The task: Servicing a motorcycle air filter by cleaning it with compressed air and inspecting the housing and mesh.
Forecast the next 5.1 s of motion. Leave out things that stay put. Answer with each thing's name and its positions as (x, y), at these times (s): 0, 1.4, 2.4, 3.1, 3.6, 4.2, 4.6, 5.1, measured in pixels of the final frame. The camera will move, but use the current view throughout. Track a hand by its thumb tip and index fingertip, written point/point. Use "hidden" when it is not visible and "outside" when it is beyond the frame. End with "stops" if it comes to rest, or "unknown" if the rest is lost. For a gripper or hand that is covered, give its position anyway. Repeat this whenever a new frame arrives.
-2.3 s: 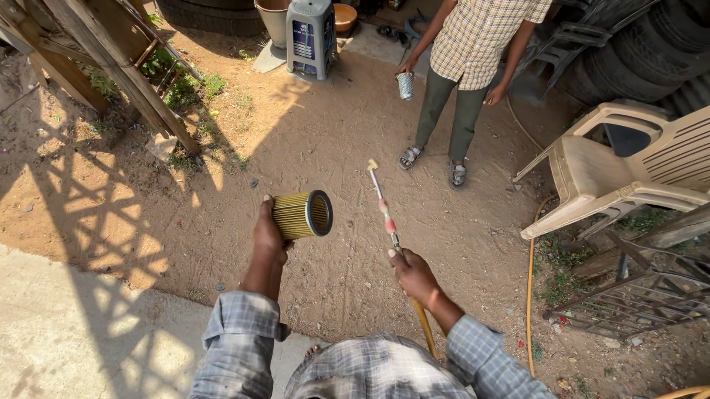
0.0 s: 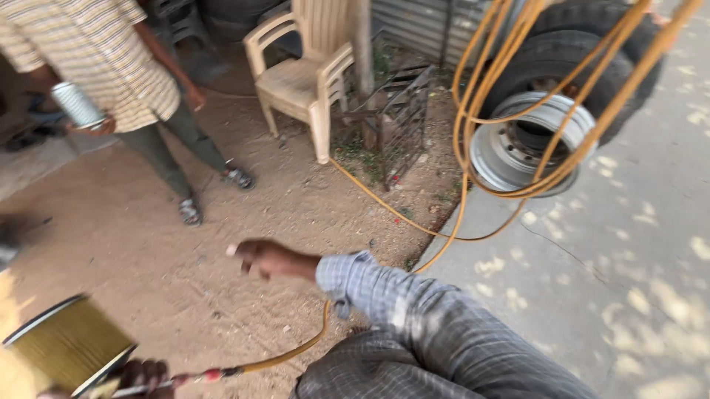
yellow pleated air filter: hidden (90, 394) (124, 261) (101, 233) stops
perforated metal mesh cylinder: (78, 105) (180, 183) (301, 252) (277, 260) (225, 288) (178, 306) (114, 324) (145, 337)
brass-tipped air nozzle on yellow hose: hidden outside (215, 307) (201, 305) (236, 370) (233, 375) (210, 365) (221, 287)
right hand: (233, 250)/(240, 259) (208, 164)/(218, 178) (318, 239)/(315, 250) (298, 246)/(296, 257) (257, 295)/(215, 264) (205, 249)/(202, 248) (255, 346)/(280, 368) (265, 307)/(283, 318)

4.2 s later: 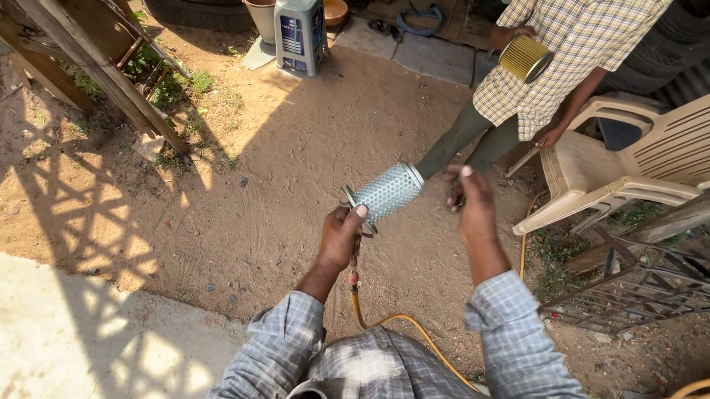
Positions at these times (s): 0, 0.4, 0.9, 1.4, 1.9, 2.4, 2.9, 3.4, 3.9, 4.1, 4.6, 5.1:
perforated metal mesh cylinder: (385, 194) (353, 162) (345, 184) (348, 198) (339, 208) (316, 189) (301, 210) (326, 234) (325, 216) (325, 203) (326, 176) (390, 155)
brass-tipped air nozzle on yellow hose: (354, 264) (349, 241) (397, 210) (365, 209) (362, 206) (367, 200) (382, 195) (375, 203) (375, 201) (390, 207) (365, 239) (371, 234)
left hand: (364, 206)/(364, 213) (318, 168)/(337, 181) (332, 186)/(323, 191) (344, 231)/(325, 186) (323, 236)/(328, 200) (276, 199)/(312, 188) (266, 197)/(305, 187) (300, 204)/(329, 205) (341, 238)/(304, 182) (320, 197)/(311, 201) (312, 169)/(358, 189) (342, 158)/(367, 190)
right hand: (437, 185)/(431, 181) (372, 265)/(362, 293) (402, 254)/(399, 273) (397, 240)/(407, 247) (393, 238)/(404, 247) (385, 243)/(389, 251) (393, 244)/(400, 252) (389, 250)/(398, 256) (389, 251)/(398, 260) (398, 254)/(407, 262) (382, 275)/(390, 279) (380, 273)/(386, 278)

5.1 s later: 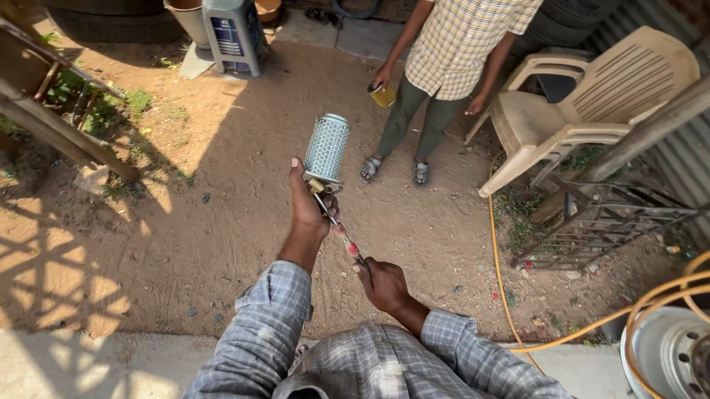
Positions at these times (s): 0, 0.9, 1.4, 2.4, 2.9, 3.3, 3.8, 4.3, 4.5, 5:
perforated metal mesh cylinder: (326, 150) (413, 97) (403, 89) (480, 104) stops
brass-tipped air nozzle on yellow hose: (339, 229) (360, 193) (359, 187) (341, 189) (286, 254) (272, 296) (296, 290) (328, 280) (330, 279) (313, 279)
small thin metal pin tool: hidden hidden hidden hidden hidden hidden hidden (363, 250) (361, 255) (409, 294)
left hand: (294, 159)/(326, 187) (342, 120)/(357, 150) (337, 116)/(358, 139) (319, 120)/(329, 150) (272, 201)/(274, 212) (242, 249)/(256, 259) (286, 247)/(290, 253) (354, 261)/(353, 244) (356, 260)/(355, 254) (335, 262)/(335, 263)
right hand: (357, 266)/(364, 269) (424, 273)/(424, 279) (433, 270)/(431, 277) (424, 246)/(422, 250) (441, 201)/(433, 201) (451, 231)/(432, 226) (486, 286)/(479, 305) (371, 248)/(370, 252) (368, 252)/(367, 257) (397, 279)/(393, 273)

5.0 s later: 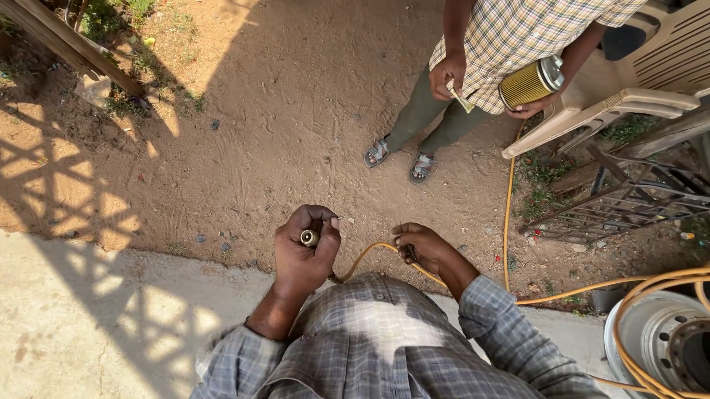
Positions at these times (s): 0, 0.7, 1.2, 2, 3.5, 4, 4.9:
brass-tipped air nozzle on yellow hose: (308, 239) (321, 238) (325, 235) (336, 238) hidden hidden (377, 213)
small thin metal pin tool: (408, 253) (394, 227) (375, 217) (382, 216) hidden (386, 184) (406, 210)
left hand: (333, 223)/(333, 224) (344, 220)/(342, 222) (349, 219)/(347, 220) (360, 227)/(357, 225) unknown
right hand: (397, 236)/(394, 230) (395, 223)/(383, 205) (380, 220)/(371, 211) (376, 222)/(376, 215) (321, 188)/(315, 175) (373, 198)/(376, 179) (404, 214)/(409, 208)

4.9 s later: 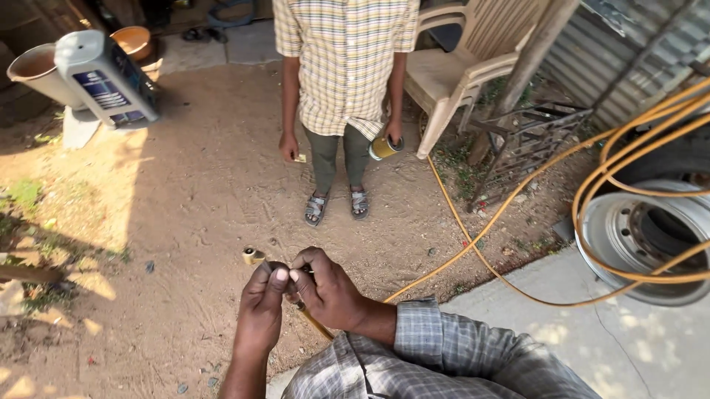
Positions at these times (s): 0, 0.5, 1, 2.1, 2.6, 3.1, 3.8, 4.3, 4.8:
brass-tipped air nozzle on yellow hose: (280, 284) (277, 255) (300, 254) (315, 241) (312, 242) (308, 239) (311, 242) (307, 246) (298, 242)
small thin metal pin tool: (300, 269) (315, 262) (331, 252) (349, 240) (349, 239) (343, 234) (350, 232) (347, 234) (343, 222)
left hand: (280, 269)/(292, 275) (294, 260)/(299, 264) (312, 256)/(321, 248) (331, 247)/(331, 248) (328, 247)/(329, 244) (323, 246)/(325, 243) (326, 249)/(325, 239) (322, 252)/(324, 247) (308, 243)/(313, 241)
right hand: (293, 275)/(295, 268) (316, 269)/(314, 253) (344, 248)/(348, 257) (347, 240)/(354, 254) (346, 224)/(342, 240) (347, 232)/(349, 237) (351, 219)/(359, 236) (352, 222)/(355, 231) (350, 218)/(355, 220)

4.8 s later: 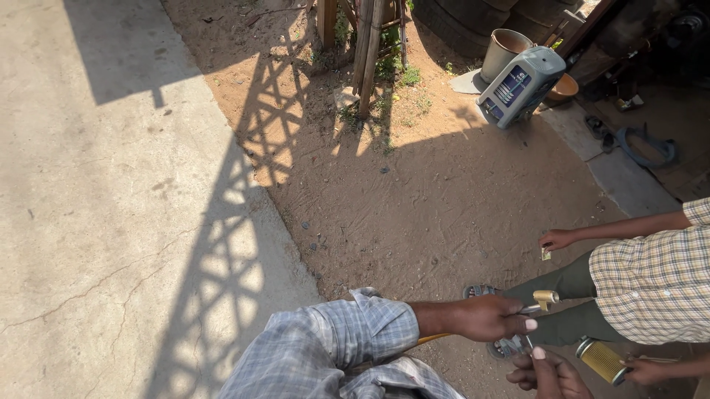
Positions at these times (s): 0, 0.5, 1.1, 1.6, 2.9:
brass-tipped air nozzle on yellow hose: (521, 310) (505, 285) (525, 292) (496, 283) (515, 367)
left hand: (531, 324)/(523, 324) (519, 294)/(505, 305) (565, 295)/(543, 301) (518, 280)/(509, 286) (563, 370)/(550, 371)
right hand: (541, 352)/(533, 357) (528, 339)/(512, 363) unknown

